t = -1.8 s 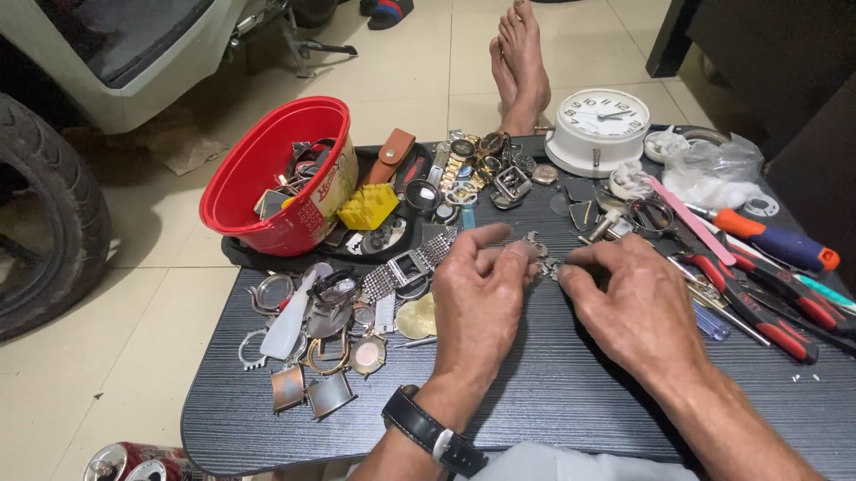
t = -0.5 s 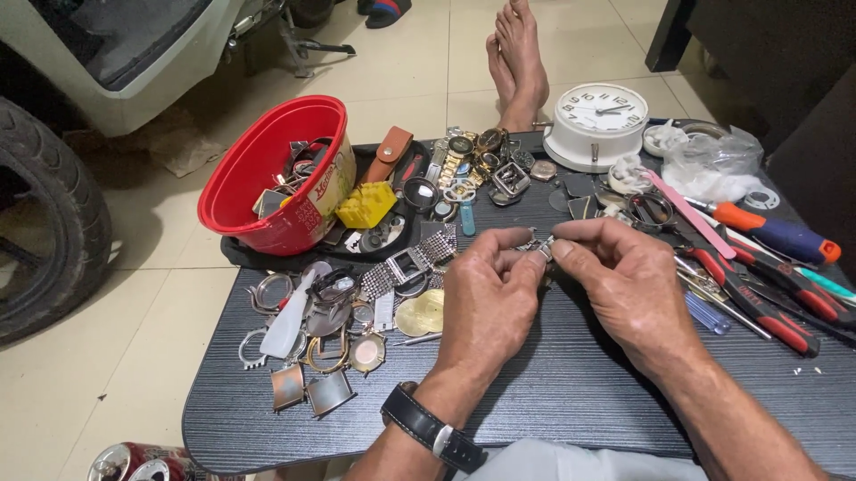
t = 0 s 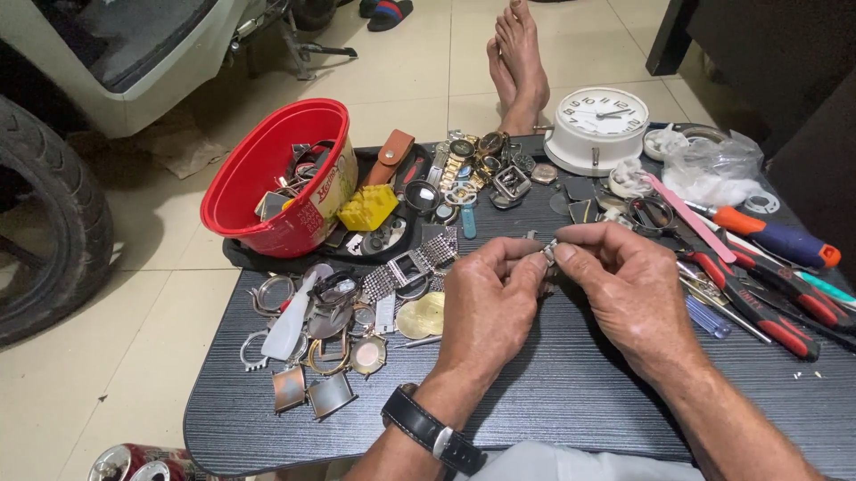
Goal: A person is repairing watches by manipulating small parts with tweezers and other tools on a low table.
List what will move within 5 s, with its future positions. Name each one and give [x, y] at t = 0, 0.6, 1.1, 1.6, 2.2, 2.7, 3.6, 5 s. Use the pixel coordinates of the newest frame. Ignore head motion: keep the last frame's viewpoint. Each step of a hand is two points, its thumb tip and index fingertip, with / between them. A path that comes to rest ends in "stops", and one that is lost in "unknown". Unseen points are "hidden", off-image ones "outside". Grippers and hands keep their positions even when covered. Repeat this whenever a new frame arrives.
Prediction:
silver metal watch bracelet: [550, 254] [551, 260] [551, 260] [549, 261] [551, 254] [550, 256] [550, 256] [519, 281]
left hand: [537, 264]/[543, 256] [541, 267]/[546, 268] [541, 273]/[550, 277] [541, 269]/[548, 276] [542, 265]/[549, 272] [542, 259]/[549, 268] [542, 263]/[545, 266] [508, 243]/[512, 250]
right hand: [562, 259]/[559, 240] [563, 273]/[556, 245] [564, 272]/[556, 247] [565, 267]/[550, 250] [562, 261]/[559, 243] [564, 263]/[558, 247] [565, 267]/[557, 248] [560, 290]/[565, 297]

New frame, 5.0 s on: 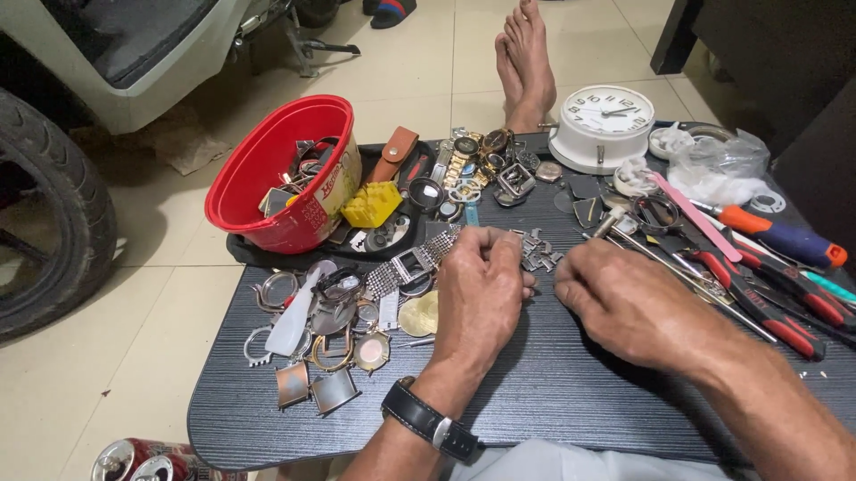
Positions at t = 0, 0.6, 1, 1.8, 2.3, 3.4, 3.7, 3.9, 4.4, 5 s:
silver metal watch bracelet: [524, 279] [529, 278] [530, 278] [550, 259] [551, 262] [556, 256] [557, 261] [559, 260] [548, 255] [545, 259]
left hand: [513, 240]/[517, 248] [518, 239]/[522, 246] [520, 241]/[522, 245] [541, 246]/[545, 256] [541, 250]/[543, 256] [545, 252]/[551, 262] [547, 252]/[551, 259] [546, 251]/[550, 259] [539, 245]/[541, 253] [536, 243]/[541, 254]
right hand: [565, 289]/[570, 295] [568, 302]/[565, 299] [578, 281]/[571, 291] [570, 263]/[583, 234] [570, 262]/[582, 234] [580, 269]/[554, 242] [578, 270]/[553, 248] [587, 260]/[564, 239] [562, 270]/[561, 257] [560, 267]/[555, 261]

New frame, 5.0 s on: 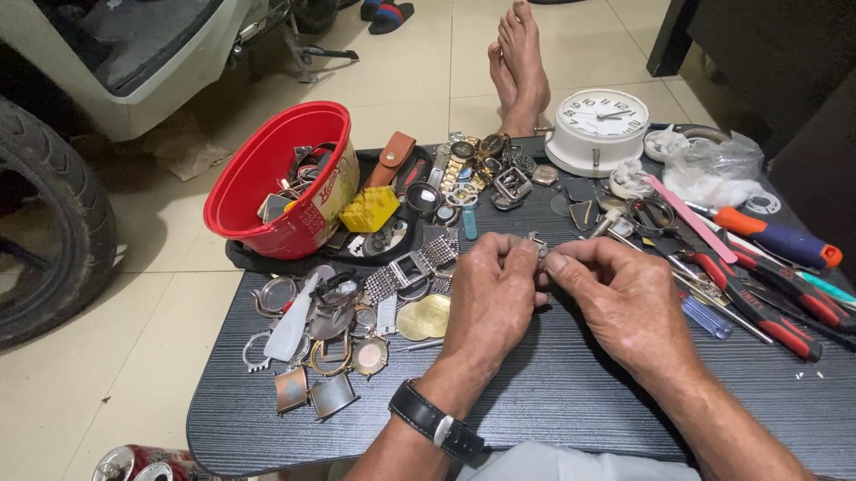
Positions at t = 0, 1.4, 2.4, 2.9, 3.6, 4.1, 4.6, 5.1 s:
silver metal watch bracelet: [542, 262] [544, 275] [550, 267] [549, 276] [532, 280] [532, 279] [535, 278] [533, 263]
small metal watchmaker's hammer: [690, 279] [690, 279] [690, 279] [631, 228] [578, 278] [573, 278] [577, 275] [623, 259]
left hand: [532, 246]/[537, 257] [544, 255]/[550, 272] [550, 280]/[558, 269] [547, 289]/[549, 285] [536, 296]/[526, 262] [537, 298]/[526, 257] [539, 295]/[526, 249] [530, 272]/[528, 267]
right hand: [556, 270]/[551, 263] [563, 274]/[568, 242] [602, 246]/[607, 251] [644, 239]/[648, 248] [594, 298]/[591, 289] [590, 296]/[587, 289] [601, 286]/[599, 291] [639, 271]/[646, 281]

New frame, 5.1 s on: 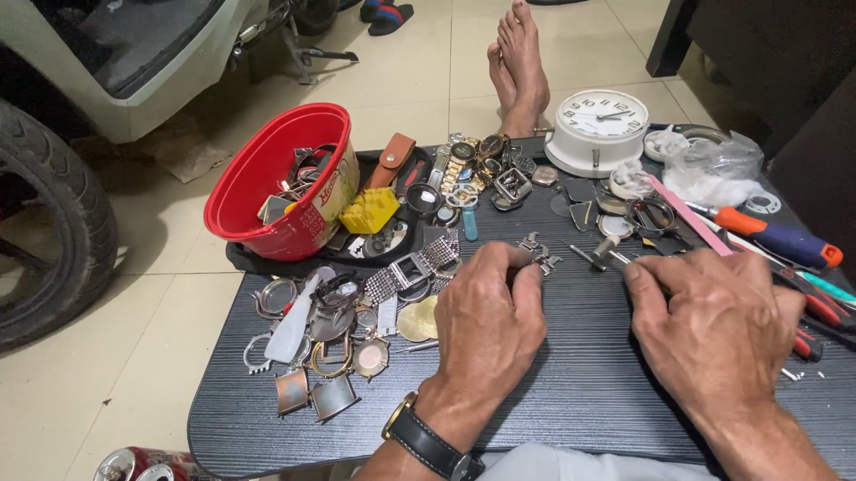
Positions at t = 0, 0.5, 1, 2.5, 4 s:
silver metal watch bracelet: [532, 263] [548, 273] [549, 270] [548, 267] [520, 272]
small metal watchmaker's hammer: [622, 259] [700, 312] stops
left hand: [529, 272]/[527, 267] [553, 287]/[548, 289] [536, 276]/[546, 273] [533, 270]/[539, 274] [505, 256]/[514, 257]
right hand: [638, 271]/[644, 281] [575, 271]/[570, 280] [585, 267]/[575, 252] [559, 276]/[557, 252] [557, 274]/[545, 263]

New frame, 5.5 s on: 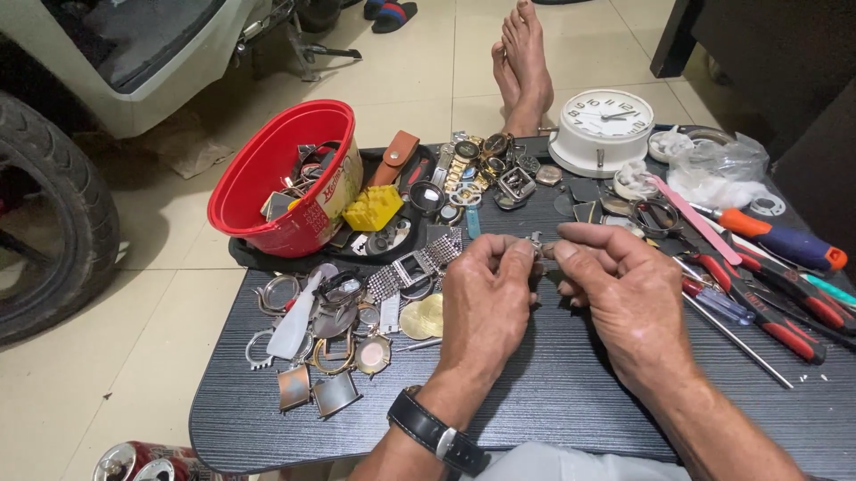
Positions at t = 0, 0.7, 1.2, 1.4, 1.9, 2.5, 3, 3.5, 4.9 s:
silver metal watch bracelet: [539, 259] [523, 268] [532, 267] [533, 262] [535, 262] [539, 263] [536, 264] [538, 275] [537, 267]
right hand: [560, 260]/[561, 233] [568, 254]/[570, 231] [552, 273]/[552, 255] [553, 267]/[565, 240] [550, 269]/[563, 241] [552, 269]/[562, 247] [562, 268]/[556, 232] [558, 261]/[561, 249] [540, 274]/[535, 272]

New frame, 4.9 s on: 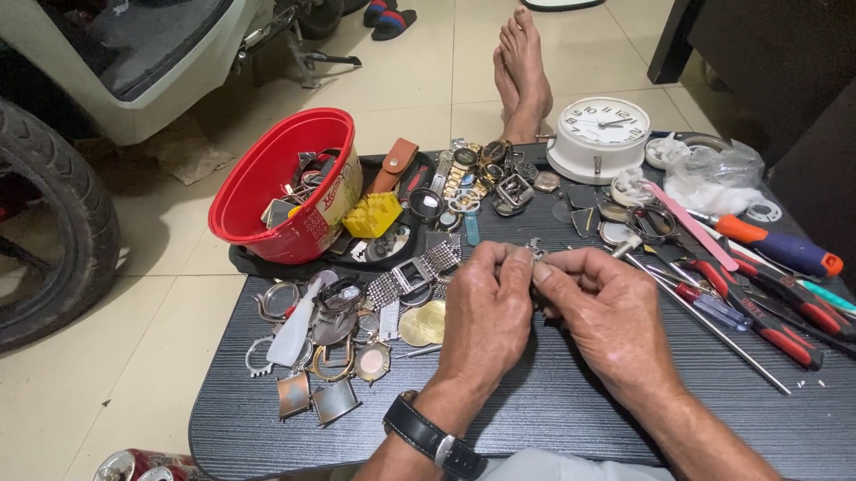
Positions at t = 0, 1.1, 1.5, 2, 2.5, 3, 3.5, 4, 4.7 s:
silver metal watch bracelet: [535, 271] [538, 286] [547, 292] [547, 297] [552, 297] [552, 296] [549, 273] [533, 280] [547, 293]
small metal watchmaker's hammer: [702, 319] [702, 319] [636, 262] [609, 283] [597, 282] [594, 285] [621, 265] [644, 248] [594, 281]
left hand: [526, 257]/[533, 270] [546, 296]/[549, 298] [547, 300]/[547, 294] [547, 303]/[544, 303] [551, 303]/[550, 298] [551, 303]/[548, 298] [536, 277]/[540, 282] [541, 293]/[538, 266] [542, 301]/[542, 294]
right hand: [538, 278]/[533, 276] [561, 283]/[544, 278] [634, 273]/[659, 273] [629, 275]/[634, 271] [617, 296]/[623, 297] [612, 298]/[614, 300] [642, 276]/[651, 279] [669, 259]/[676, 267] [612, 297]/[614, 299]

